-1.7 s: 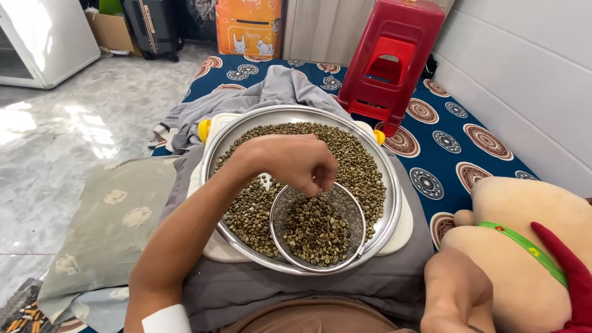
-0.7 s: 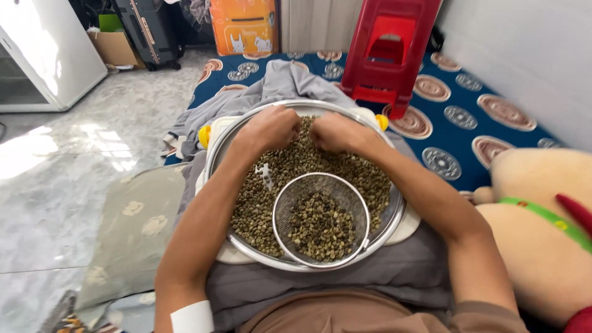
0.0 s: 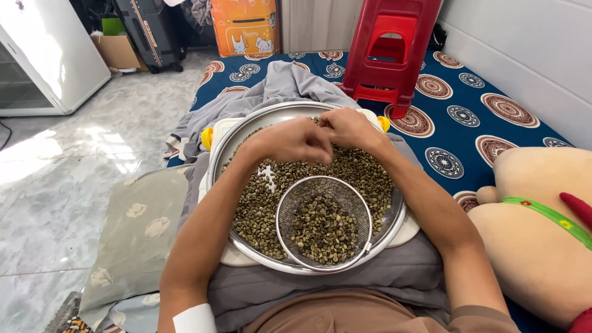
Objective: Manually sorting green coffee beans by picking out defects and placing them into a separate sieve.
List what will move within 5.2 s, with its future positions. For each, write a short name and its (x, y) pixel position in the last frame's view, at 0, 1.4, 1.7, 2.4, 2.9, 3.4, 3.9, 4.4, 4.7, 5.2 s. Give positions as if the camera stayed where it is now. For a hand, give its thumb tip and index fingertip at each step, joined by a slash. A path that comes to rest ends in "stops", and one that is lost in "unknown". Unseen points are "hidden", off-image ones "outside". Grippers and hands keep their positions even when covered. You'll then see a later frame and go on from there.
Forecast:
left hand: (330, 161)/(332, 160) (295, 137)/(291, 137) (292, 141)/(292, 141) (294, 141)/(292, 139) (288, 136)/(288, 135) (297, 142)/(298, 141) (294, 136)/(294, 135) (315, 162)/(318, 156) (316, 161)/(311, 138) (295, 130)/(292, 130)
right hand: (325, 134)/(326, 132) (319, 147)/(320, 145) (318, 143)/(320, 142) (313, 135)/(311, 133) (319, 147)/(323, 144) (324, 141)/(321, 141) (321, 125)/(316, 124) (329, 152)/(324, 150) (316, 153)/(311, 124) (318, 131)/(320, 129)

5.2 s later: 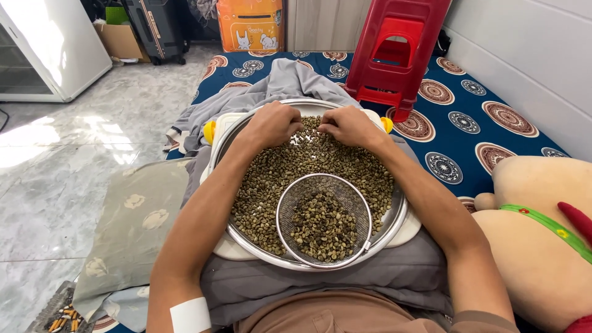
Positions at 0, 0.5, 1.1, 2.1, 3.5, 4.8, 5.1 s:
left hand: (299, 126)/(296, 127) (299, 130)/(298, 135) (324, 139)/(323, 144) (298, 130)/(299, 132) (304, 136)/(299, 136) (300, 132)/(301, 131) (299, 131)/(306, 118)
right hand: (322, 128)/(323, 127) (322, 131)/(324, 131) (324, 136)/(326, 137) (324, 133)/(326, 130) (321, 147)/(320, 146) (320, 126)/(321, 126) (324, 130)/(322, 128)

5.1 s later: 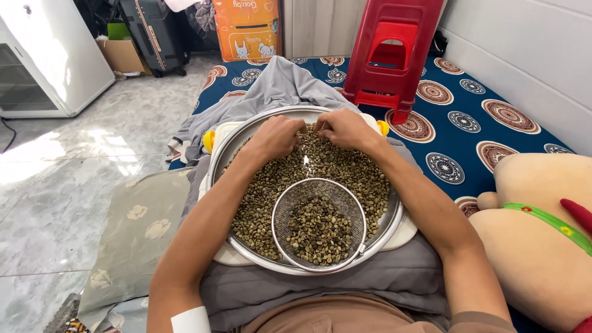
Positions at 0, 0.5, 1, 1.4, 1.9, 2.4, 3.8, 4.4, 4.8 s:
left hand: (296, 138)/(303, 125) (303, 137)/(304, 138) (303, 144)/(305, 144) (302, 148)/(303, 148) (299, 142)/(302, 139) (316, 148)/(318, 148) (303, 142)/(302, 145) (302, 145)/(303, 146) (297, 151)/(298, 151)
right hand: (321, 136)/(320, 133) (319, 135)/(317, 131) (314, 143)/(311, 139) (320, 143)/(319, 140) (322, 137)/(322, 133) (322, 127)/(323, 124) (326, 133)/(329, 134) (321, 142)/(319, 140) (316, 153)/(319, 148)

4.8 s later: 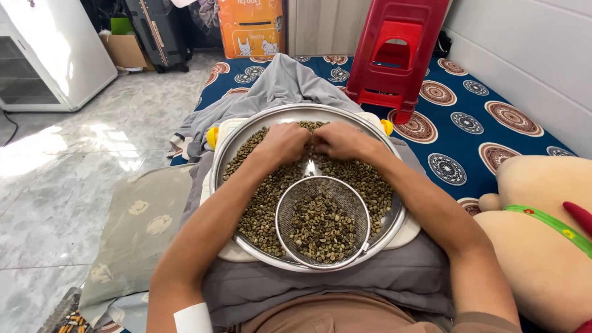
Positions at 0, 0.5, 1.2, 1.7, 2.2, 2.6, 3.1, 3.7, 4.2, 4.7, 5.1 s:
left hand: (299, 149)/(300, 149) (296, 137)/(295, 138) (321, 162)/(324, 158) (306, 150)/(305, 147) (304, 141)/(306, 143) (308, 151)/(308, 152) (307, 145)/(306, 143) (303, 143)/(303, 145) (301, 143)/(302, 143) (315, 141)/(317, 144) (302, 145)/(304, 147)
right hand: (318, 152)/(321, 147) (319, 136)/(323, 135) (304, 152)/(299, 142) (317, 141)/(320, 135) (322, 138)/(321, 133) (319, 130)/(313, 127) (322, 142)/(319, 135) (317, 140)/(317, 133) (323, 139)/(323, 138) (323, 136)/(319, 128) (311, 146)/(311, 145)

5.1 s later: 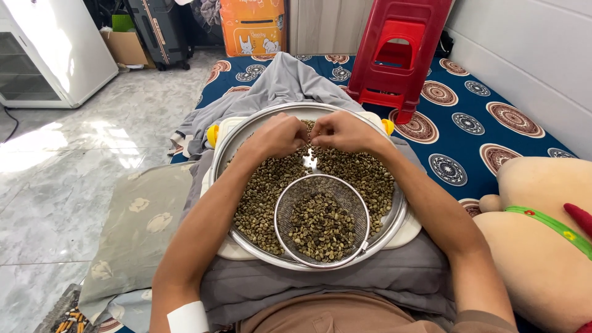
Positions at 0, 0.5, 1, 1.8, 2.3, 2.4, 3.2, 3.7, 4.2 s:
left hand: (304, 143)/(306, 145) (305, 149)/(306, 150) (309, 144)/(309, 147) (309, 134)/(305, 137) (305, 144)/(304, 145) (304, 145)/(304, 146) (305, 148)/(305, 149) (300, 136)/(297, 136) (305, 129)/(304, 129)
right hand: (314, 144)/(313, 142) (319, 148)/(321, 145) (320, 166)/(320, 165) (315, 155)/(317, 154) (318, 130)/(321, 131) (317, 140)/(320, 144) (313, 149)/(318, 146) (317, 136)/(320, 137) (317, 138)/(316, 136)

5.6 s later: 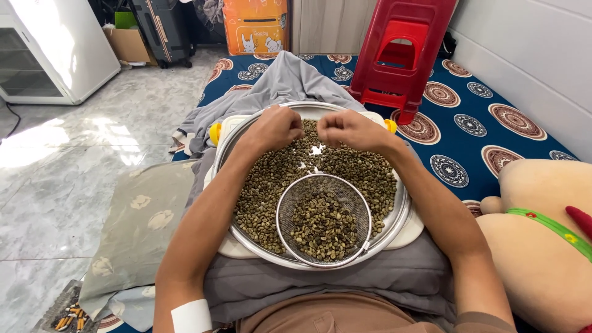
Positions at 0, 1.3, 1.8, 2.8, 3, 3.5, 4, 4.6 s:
left hand: (301, 135)/(299, 136) (293, 135)/(291, 133) (329, 167)/(329, 168) (297, 138)/(295, 136) (299, 134)/(296, 133) (299, 135)/(297, 135) (301, 140)/(298, 142) (298, 147)/(303, 146)
right hand: (322, 138)/(323, 142) (314, 138)/(315, 136) (304, 154)/(303, 152) (323, 136)/(319, 132) (323, 136)/(320, 133) (324, 140)/(320, 140) (311, 150)/(310, 149) (315, 151)/(314, 150)

